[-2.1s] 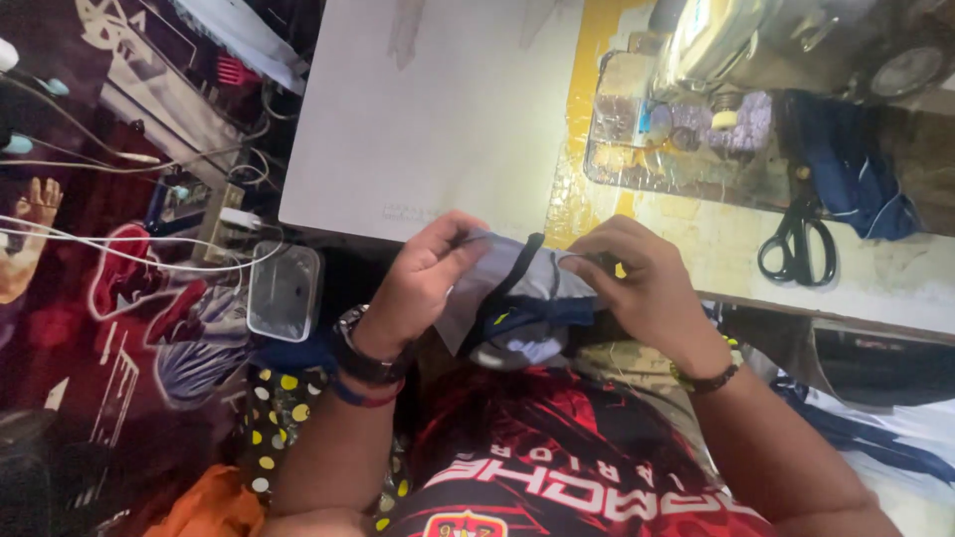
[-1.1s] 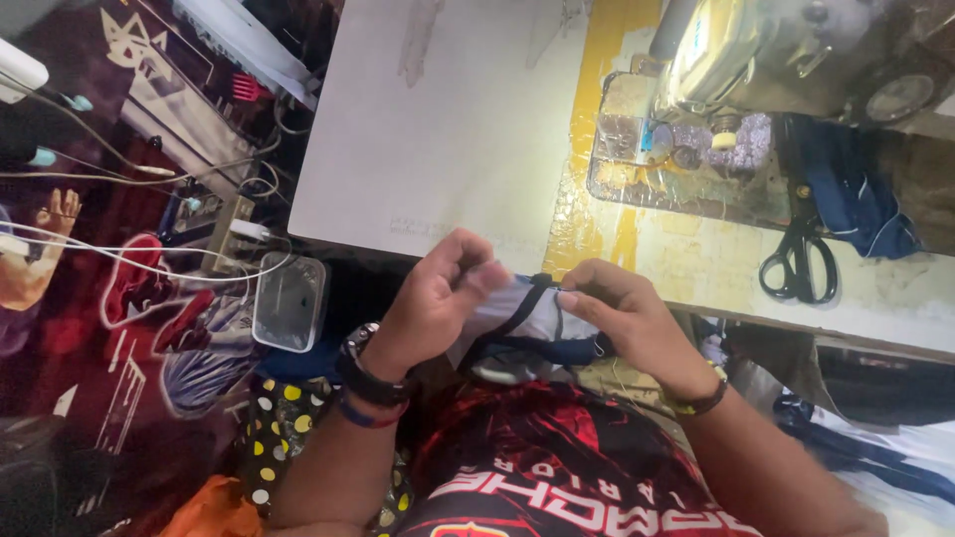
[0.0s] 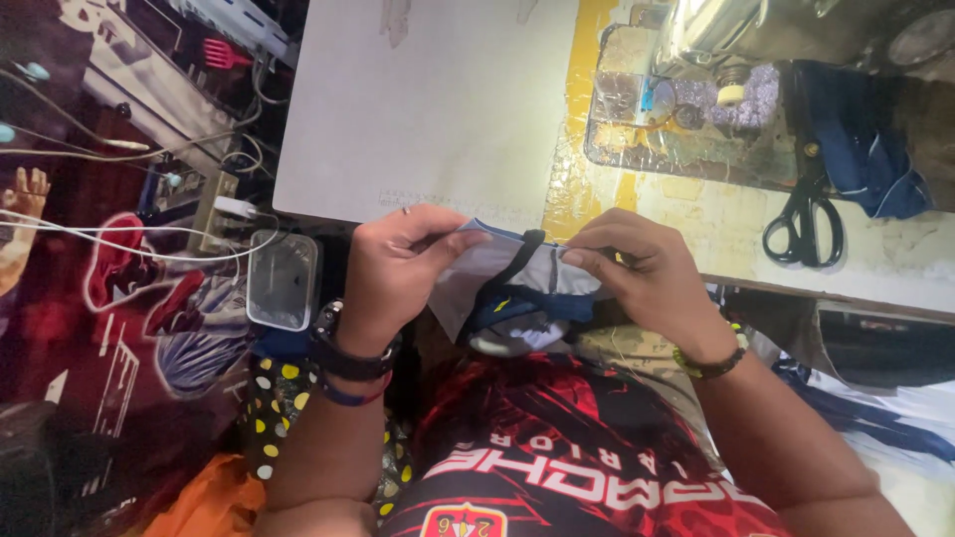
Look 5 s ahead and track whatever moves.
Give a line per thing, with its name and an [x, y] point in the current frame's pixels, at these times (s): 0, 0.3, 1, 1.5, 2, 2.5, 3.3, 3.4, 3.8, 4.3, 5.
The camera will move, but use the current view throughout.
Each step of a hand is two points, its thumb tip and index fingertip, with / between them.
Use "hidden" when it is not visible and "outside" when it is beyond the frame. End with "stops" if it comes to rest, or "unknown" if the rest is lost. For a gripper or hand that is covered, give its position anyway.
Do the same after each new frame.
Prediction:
large black scissors: [807, 186] [807, 186] [807, 186] [807, 186] [807, 186] [807, 186] [807, 186] [807, 186] [808, 188] [794, 229] [698, 298]
left hand: [482, 235]/[472, 228] [478, 234]/[471, 223] [470, 231]/[466, 219] [469, 232]/[463, 217] [474, 227]/[470, 215] [480, 225]/[477, 216] [485, 225]/[481, 215] [491, 224]/[486, 215] [504, 226]/[497, 223] [504, 213]/[499, 215] [518, 233]/[518, 227]
right hand: [566, 253]/[561, 251] [569, 255]/[564, 250] [571, 254]/[566, 248] [572, 254]/[568, 247] [575, 250]/[571, 243] [577, 250]/[573, 244] [581, 251]/[578, 246] [589, 250]/[586, 243] [777, 224]/[808, 203] [789, 256]/[787, 245] [675, 345]/[745, 352]

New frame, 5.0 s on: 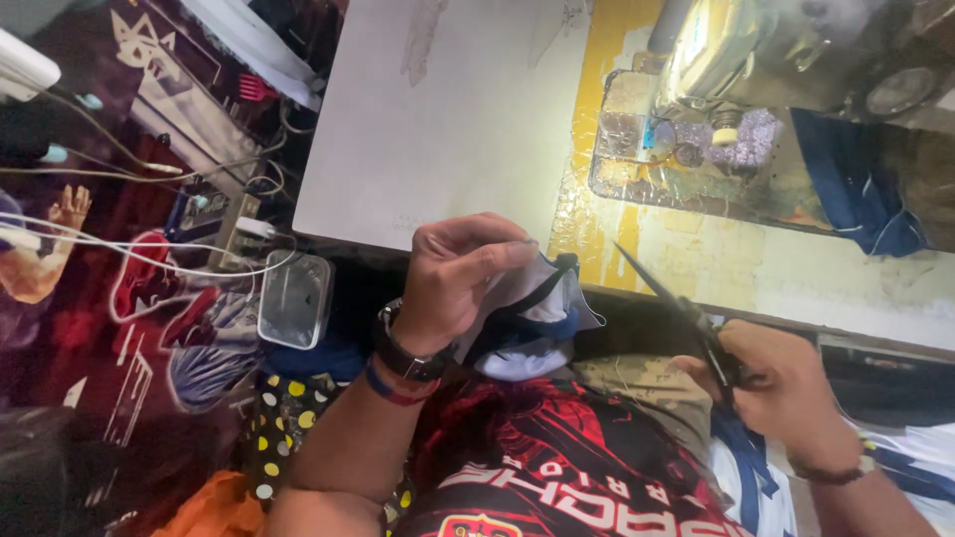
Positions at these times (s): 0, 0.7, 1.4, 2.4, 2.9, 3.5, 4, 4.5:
light blue jersey with blue trim: [525, 313] [515, 328] [510, 316] [516, 306] [517, 314] [499, 300] [467, 78] [473, 131]
large black scissors: [698, 321] [680, 309] [700, 320] [631, 315] [638, 308] [759, 309] [803, 218] [803, 218]
left hand: [526, 253]/[527, 248] [528, 282]/[526, 274] [504, 248]/[502, 245] [485, 234]/[482, 224] [495, 251]/[494, 242] [450, 241]/[456, 219] [501, 215]/[504, 215] [528, 233]/[507, 237]
right hand: [678, 368]/[746, 377] [697, 340]/[751, 352] [702, 354]/[740, 362] [640, 346]/[667, 356] [644, 343]/[688, 345] [741, 344]/[756, 345] [644, 252]/[644, 218] [576, 340]/[573, 332]

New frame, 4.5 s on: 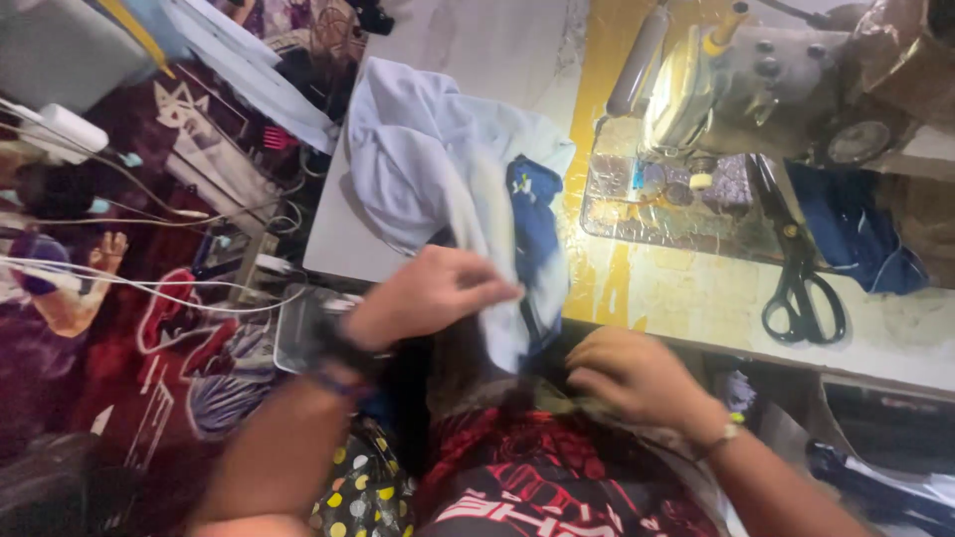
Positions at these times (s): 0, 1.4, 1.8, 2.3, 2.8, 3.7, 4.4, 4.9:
light blue jersey with blue trim: [463, 186] [451, 148] [437, 195] [452, 246] [390, 242] [518, 244] [568, 273] [554, 266]
left hand: [514, 279]/[497, 282] [511, 181]/[506, 177] [374, 204]/[389, 196] [308, 277]/[300, 258] [128, 283]/[103, 271] [636, 222]/[632, 179] [667, 215]/[637, 166] [599, 349]/[604, 320]
right hand: [569, 380]/[567, 372] [565, 236]/[562, 220] [493, 248]/[488, 221] [614, 282]/[614, 218] [457, 349]/[440, 340] [644, 286]/[635, 267] [721, 270]/[706, 264] [828, 187]/[829, 187]

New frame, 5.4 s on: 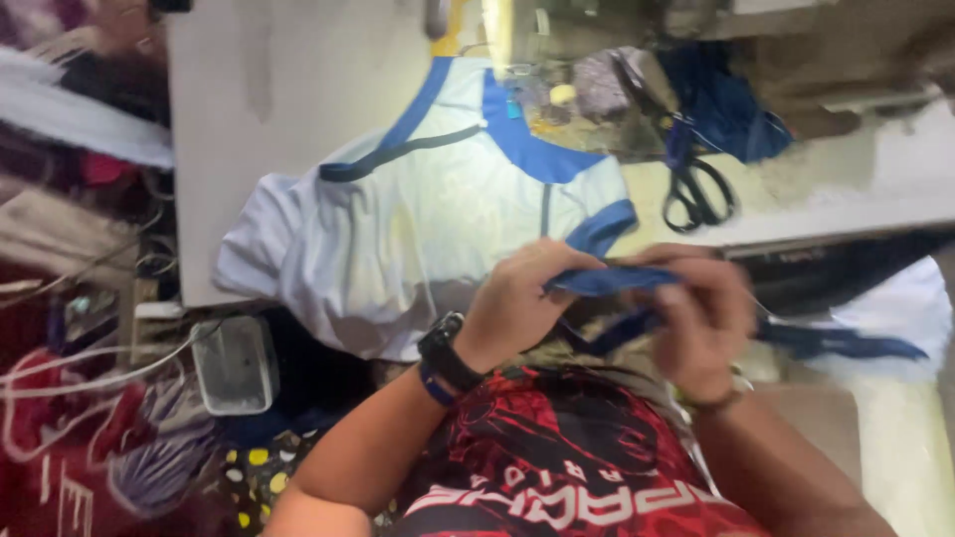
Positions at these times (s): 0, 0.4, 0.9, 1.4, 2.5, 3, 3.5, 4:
light blue jersey with blue trim: [425, 216] [425, 216] [425, 216] [425, 216] [436, 230] [413, 215] [412, 221] [404, 207]
dark blue fabric collar strip: [612, 286] [531, 310] [484, 309] [489, 259] [481, 163] [458, 111] [499, 120] [492, 104]
blue thread snips: [679, 137] [689, 138] [609, 119] [643, 118] stops
left hand: [578, 283]/[596, 266] [541, 321]/[538, 355] [483, 280]/[484, 294] [467, 213]/[484, 217] [479, 85]/[487, 70] [504, 147]/[512, 141] [478, 116]/[476, 95] [496, 146]/[500, 140]
right hand: [668, 291]/[670, 283] [679, 150]/[704, 131] [635, 134]/[631, 128] [550, 184]/[540, 168] [536, 155]/[531, 142] [536, 176]/[536, 155] [531, 191]/[522, 151] [529, 183]/[529, 154]

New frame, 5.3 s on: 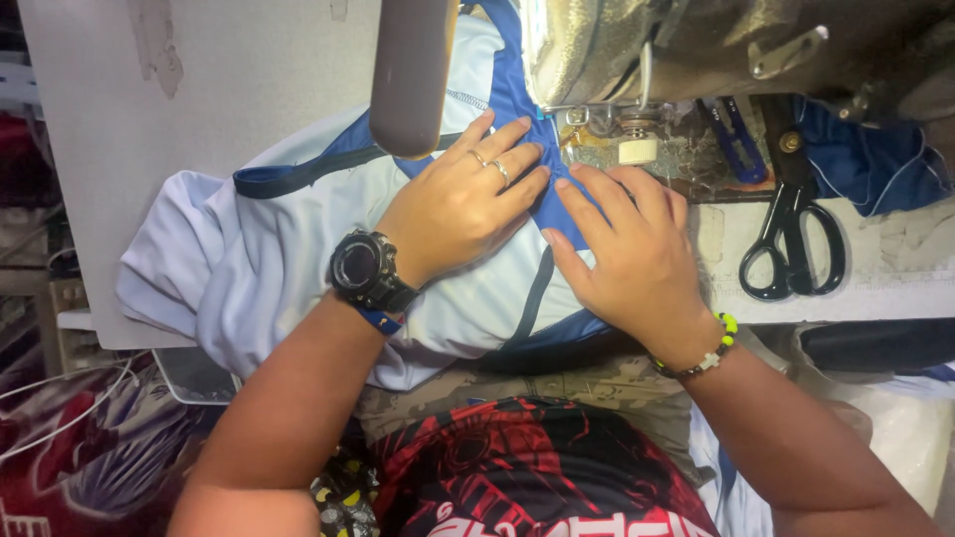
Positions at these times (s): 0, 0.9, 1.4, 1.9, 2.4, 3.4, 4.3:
light blue jersey with blue trim: [366, 239] [354, 251] [358, 251] [353, 240] [347, 239] stops
dark blue fabric collar strip: [507, 97] [398, 116] [396, 108] [395, 102] [397, 86] [395, 87] [391, 92]
left hand: [533, 189]/[541, 173] [536, 143]/[522, 133] [536, 148]/[527, 81] [534, 146]/[526, 89] [544, 147]/[529, 78] [525, 174]/[535, 162] [523, 167]/[535, 155]
right hand: [550, 229]/[563, 189] [548, 234]/[553, 181] [549, 231]/[553, 178] [550, 229]/[554, 176] [548, 224]/[552, 170] [539, 225]/[556, 171] [538, 220]/[558, 164]

